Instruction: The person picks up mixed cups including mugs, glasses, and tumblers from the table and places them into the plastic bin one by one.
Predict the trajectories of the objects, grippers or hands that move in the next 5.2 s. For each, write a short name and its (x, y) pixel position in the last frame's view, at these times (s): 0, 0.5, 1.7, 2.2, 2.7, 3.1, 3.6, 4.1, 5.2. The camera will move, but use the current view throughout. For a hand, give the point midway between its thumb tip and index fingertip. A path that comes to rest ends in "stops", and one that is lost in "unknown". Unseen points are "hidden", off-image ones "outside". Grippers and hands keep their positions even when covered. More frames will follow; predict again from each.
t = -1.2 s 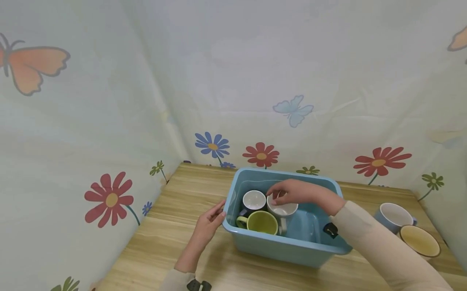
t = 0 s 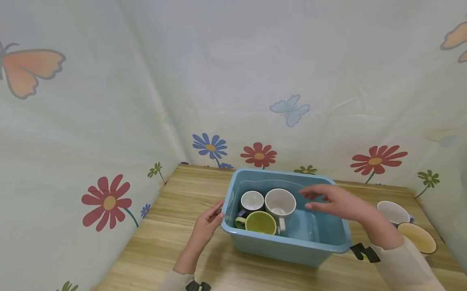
cream mug with brown pattern: (417, 239) (417, 239) (417, 239) (417, 239) (417, 239) (417, 239) (404, 242) stops
right hand: (295, 200) (310, 201) (352, 222) (359, 225) (371, 224) (379, 222) (391, 216) (393, 217) (397, 226)

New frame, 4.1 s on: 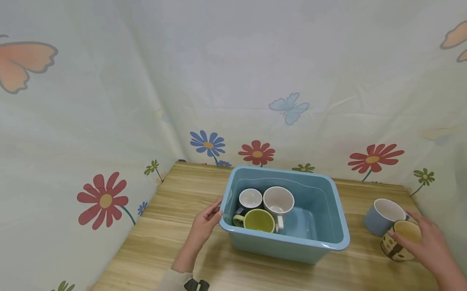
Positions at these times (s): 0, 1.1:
right hand: (389, 215) (393, 224)

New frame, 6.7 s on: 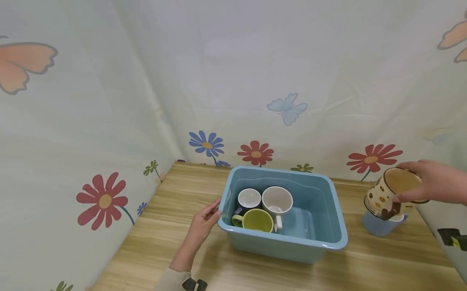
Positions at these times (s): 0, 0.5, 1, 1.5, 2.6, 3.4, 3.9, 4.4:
cream mug with brown pattern: (393, 192) (381, 186) (359, 181) (337, 181) (313, 185) (310, 190) (308, 195) (308, 198)
right hand: (388, 183) (375, 175) (352, 171) (329, 170) (303, 176) (299, 182) (298, 187) (299, 190)

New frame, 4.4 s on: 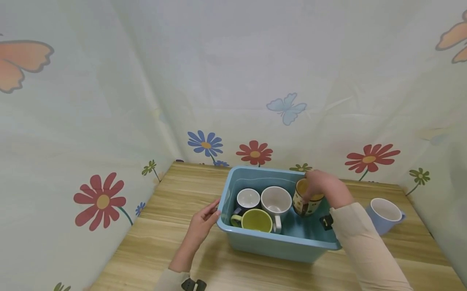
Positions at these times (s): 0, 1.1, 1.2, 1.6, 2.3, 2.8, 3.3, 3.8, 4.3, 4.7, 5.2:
cream mug with brown pattern: (307, 198) (306, 203) (306, 204) (306, 206) (304, 209) stops
right hand: (297, 190) (296, 197) (296, 198) (297, 200) (294, 206) (294, 207) (294, 208) (295, 202) (295, 191) (295, 184) (301, 183)

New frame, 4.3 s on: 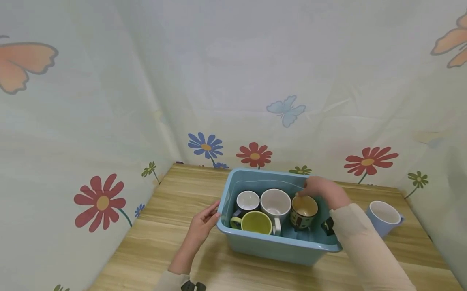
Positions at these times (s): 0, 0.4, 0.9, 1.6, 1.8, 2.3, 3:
right hand: (294, 193) (295, 186) (300, 185) (315, 183) (321, 184) (338, 189) (360, 202)

